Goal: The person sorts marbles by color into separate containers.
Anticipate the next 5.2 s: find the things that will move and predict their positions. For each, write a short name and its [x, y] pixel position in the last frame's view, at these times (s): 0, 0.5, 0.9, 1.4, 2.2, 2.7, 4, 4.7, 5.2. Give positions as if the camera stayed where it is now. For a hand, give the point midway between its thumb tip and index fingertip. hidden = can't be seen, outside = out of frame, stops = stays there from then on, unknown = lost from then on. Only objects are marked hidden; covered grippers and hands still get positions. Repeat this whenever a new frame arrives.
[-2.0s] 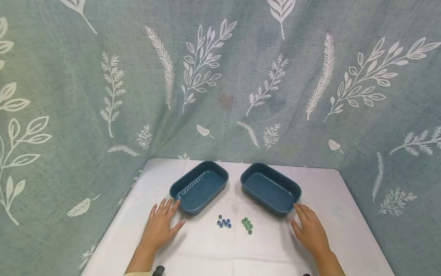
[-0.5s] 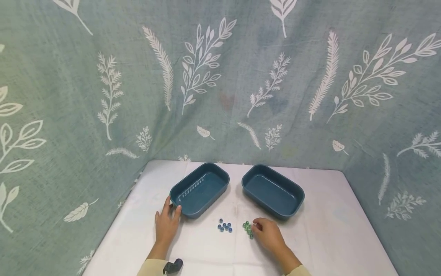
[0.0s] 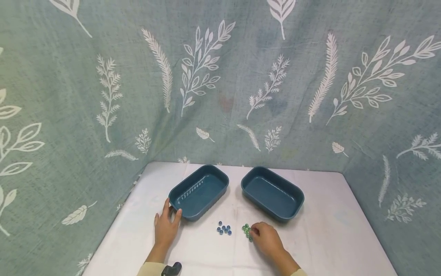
green glass marble: [252, 233] [252, 233] [255, 233] [260, 219] [272, 190] [275, 191] [275, 195] [272, 190] [272, 190]
right hand: [242, 230] [243, 232] [245, 231] [251, 214] [263, 188] [266, 188] [266, 192] [267, 196] [260, 212]

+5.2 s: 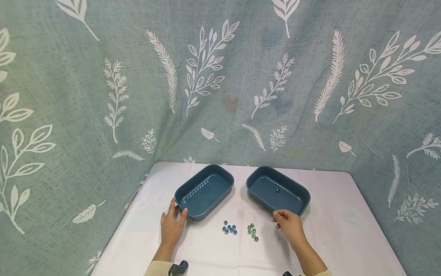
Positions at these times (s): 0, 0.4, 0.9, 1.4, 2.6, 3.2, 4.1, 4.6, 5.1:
green glass marble: [256, 239] [256, 239] [256, 239] [256, 238] [263, 229] [274, 210] [280, 190] [281, 195] [282, 198]
right hand: [266, 212] [257, 226] [250, 233] [247, 236] [254, 221] [265, 203] [272, 187] [272, 191] [273, 194]

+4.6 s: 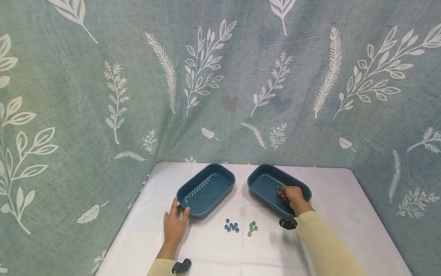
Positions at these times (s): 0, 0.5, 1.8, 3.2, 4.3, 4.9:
green glass marble: [280, 192] [281, 195] [256, 189] stops
right hand: [273, 189] [274, 192] [270, 192] [248, 225] [245, 225] [250, 219]

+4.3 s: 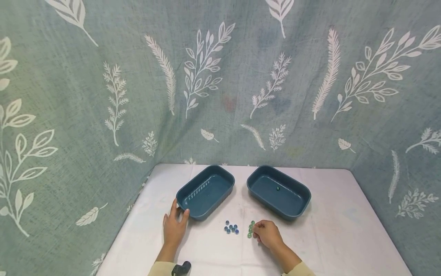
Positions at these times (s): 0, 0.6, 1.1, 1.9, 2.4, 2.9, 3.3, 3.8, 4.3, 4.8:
green glass marble: [255, 228] [260, 227] [268, 209] [277, 192] [279, 193] [280, 196] [281, 198] [282, 200] hidden hidden
right hand: [245, 227] [250, 220] [258, 204] [268, 188] [270, 190] [272, 193] [273, 195] [273, 194] [271, 190] [268, 198]

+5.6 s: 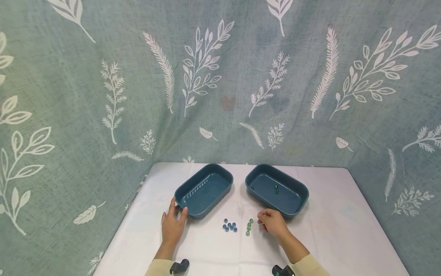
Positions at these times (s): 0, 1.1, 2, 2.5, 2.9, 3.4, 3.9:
green glass marble: [252, 221] [251, 220] [258, 217] [263, 202] [270, 195] [274, 197] [276, 200]
right hand: [250, 215] [243, 219] [249, 210] [255, 196] [260, 190] [264, 191] [266, 193]

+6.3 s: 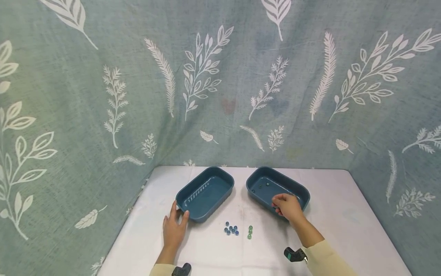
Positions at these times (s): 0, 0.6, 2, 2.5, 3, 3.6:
green glass marble: [251, 228] [251, 228] [251, 227] [252, 226] [256, 225] [261, 216]
right hand: [264, 199] [251, 218] [241, 225] [243, 224] [246, 221] [251, 211]

